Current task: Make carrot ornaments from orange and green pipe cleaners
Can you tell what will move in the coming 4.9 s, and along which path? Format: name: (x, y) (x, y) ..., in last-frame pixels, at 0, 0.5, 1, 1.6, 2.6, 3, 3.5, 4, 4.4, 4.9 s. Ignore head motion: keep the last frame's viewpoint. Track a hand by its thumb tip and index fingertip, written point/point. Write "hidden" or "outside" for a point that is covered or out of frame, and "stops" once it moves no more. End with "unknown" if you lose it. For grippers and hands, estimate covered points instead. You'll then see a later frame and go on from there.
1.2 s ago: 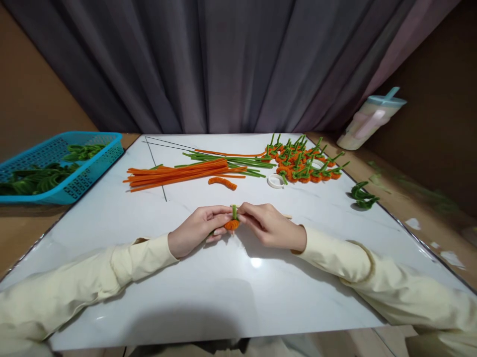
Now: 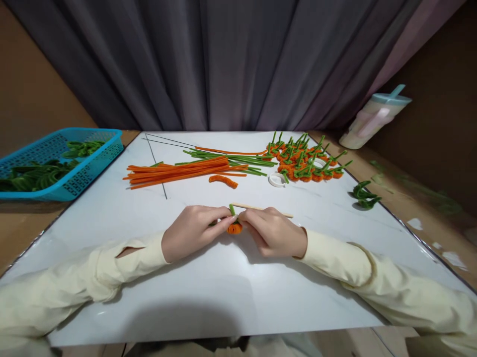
orange and green pipe cleaner carrot ornament: (235, 225) (234, 233) (237, 225) (235, 212) (237, 230) (236, 222) (235, 220) (234, 223) (232, 227) (233, 230)
left hand: (233, 219)/(227, 229) (237, 221)/(230, 237) (228, 233)/(239, 229) (225, 217)/(228, 225) (235, 227)/(226, 240) (239, 214)/(227, 225) (237, 216)/(243, 222) (238, 223)/(237, 238) (236, 234)/(239, 241) (237, 235)/(240, 237)
right hand: (248, 227)/(243, 230) (243, 234)/(241, 238) (236, 215)/(244, 230) (239, 209)/(248, 217) (244, 224)/(247, 233) (252, 220)/(247, 227) (252, 223)/(245, 227) (247, 227)/(244, 235) (238, 221)/(242, 224) (231, 222)/(242, 224)

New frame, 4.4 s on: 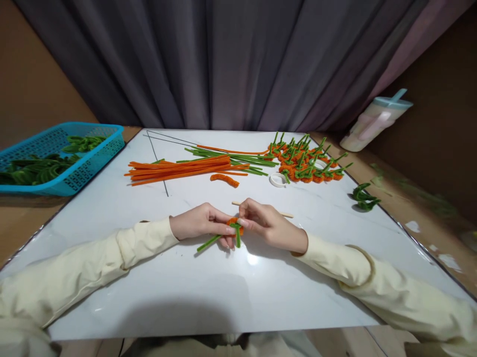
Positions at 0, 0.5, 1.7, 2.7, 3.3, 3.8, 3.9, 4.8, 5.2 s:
orange and green pipe cleaner carrot ornament: (234, 225) (235, 228) (234, 215) (237, 221) (233, 213) stops
left hand: (238, 232)/(240, 239) (239, 233)/(241, 236) (242, 208)/(232, 206) (243, 219)/(234, 217) (237, 212)/(234, 210) (236, 210)/(236, 209) (235, 209)/(236, 209) stops
right hand: (240, 220)/(244, 223) (234, 220)/(244, 222) (237, 221)/(243, 224) (246, 220)/(238, 221) (238, 226)/(233, 220) (251, 218)/(241, 217) (250, 218)/(238, 215) (241, 216)/(238, 213) (243, 217)/(236, 210)

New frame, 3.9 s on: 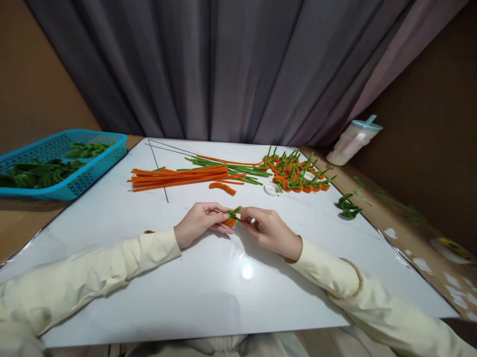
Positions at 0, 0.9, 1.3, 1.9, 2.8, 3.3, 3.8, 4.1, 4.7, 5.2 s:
orange and green pipe cleaner carrot ornament: (231, 218) (231, 219) (233, 218) (232, 212) (232, 215) (227, 203) (226, 199) (227, 196) (232, 186) (242, 180)
thin wooden stick: hidden hidden hidden hidden hidden (255, 214) (259, 199) (258, 193) (255, 178) (292, 79)
left hand: (233, 214)/(233, 215) (234, 210)/(232, 212) (235, 211)/(234, 213) (233, 216)/(233, 208) (229, 210)/(239, 212) (223, 202)/(230, 200) (225, 198)/(229, 195) (228, 194)/(228, 194) (235, 183)/(232, 187) (248, 182)/(245, 179)
right hand: (246, 223)/(236, 220) (238, 221)/(235, 219) (240, 222)/(234, 216) (241, 221)/(239, 211) (251, 212)/(237, 208) (254, 219)/(250, 214) (251, 205)/(247, 204) (251, 201)/(246, 203) (247, 184)/(239, 182) (284, 98)/(277, 101)

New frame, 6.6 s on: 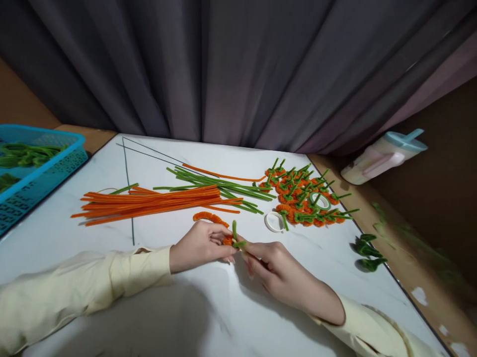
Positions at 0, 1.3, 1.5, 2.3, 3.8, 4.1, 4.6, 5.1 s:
orange and green pipe cleaner carrot ornament: (233, 242) (236, 234) (235, 233) (235, 232) (234, 252) (238, 260) (243, 264) (246, 266)
thin wooden stick: (257, 254) (258, 246) (258, 248) (261, 246) hidden (272, 247) stops
left hand: (241, 256)/(238, 248) (239, 236)/(246, 235) (241, 238)/(244, 239) (235, 224)/(232, 237) (235, 243)/(229, 251) (240, 250)/(237, 260) (240, 258)/(244, 265) (243, 257)/(246, 267)
right hand: (248, 259)/(250, 277) (252, 249)/(249, 262) (251, 246)/(259, 265) (244, 240)/(250, 261) (256, 260)/(246, 251) (254, 265)/(241, 260) (260, 265)/(245, 266) (263, 264)/(250, 267)

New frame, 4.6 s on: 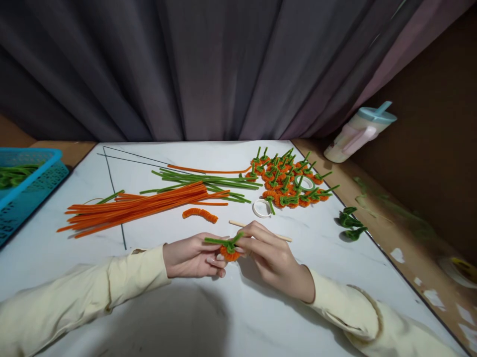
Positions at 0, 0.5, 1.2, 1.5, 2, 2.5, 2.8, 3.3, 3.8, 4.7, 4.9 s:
orange and green pipe cleaner carrot ornament: (230, 249) (233, 250) (233, 250) (233, 249) (232, 250) (231, 259) (238, 242) (236, 244) (236, 245) (235, 249) (238, 251)
left hand: (227, 244)/(231, 251) (229, 243)/(234, 251) (235, 252)/(235, 263) (237, 252)/(237, 262) (240, 258)/(240, 267) (237, 267)/(242, 266) (234, 250)/(232, 238) (232, 241)/(223, 263) (225, 250)/(227, 256) (223, 259)/(230, 266) (224, 259)/(232, 269)
right hand: (245, 247)/(231, 250) (248, 246)/(236, 251) (253, 250)/(238, 256) (250, 260)/(240, 259) (255, 266)/(240, 263) (263, 267)/(242, 271) (259, 268)/(244, 261) (252, 268)/(240, 258) (258, 252)/(238, 248) (265, 287)/(241, 265) (268, 289)/(240, 267)

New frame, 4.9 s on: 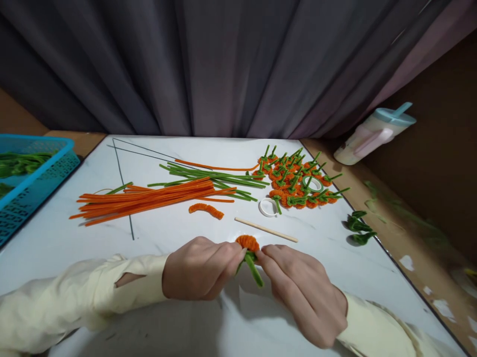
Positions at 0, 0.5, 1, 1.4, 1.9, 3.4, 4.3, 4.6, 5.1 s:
orange and green pipe cleaner carrot ornament: (248, 248) (244, 250) (244, 249) (242, 241) (248, 227) (247, 228) (241, 236) (240, 231) (221, 253)
left hand: (234, 255)/(241, 265) (230, 268)/(242, 280) (233, 266)/(245, 261) (236, 252)/(239, 251) (248, 242)/(244, 248) (246, 228)/(248, 218) (245, 229)/(245, 228) (246, 239)/(245, 233) (226, 265)/(231, 243)
right hand: (280, 287)/(251, 264) (282, 271)/(254, 259) (273, 265)/(252, 263) (246, 245)/(253, 258) (255, 234)/(258, 245) (254, 229)/(259, 228) (261, 243)/(241, 231) (257, 239)/(240, 227) (288, 304)/(270, 279)

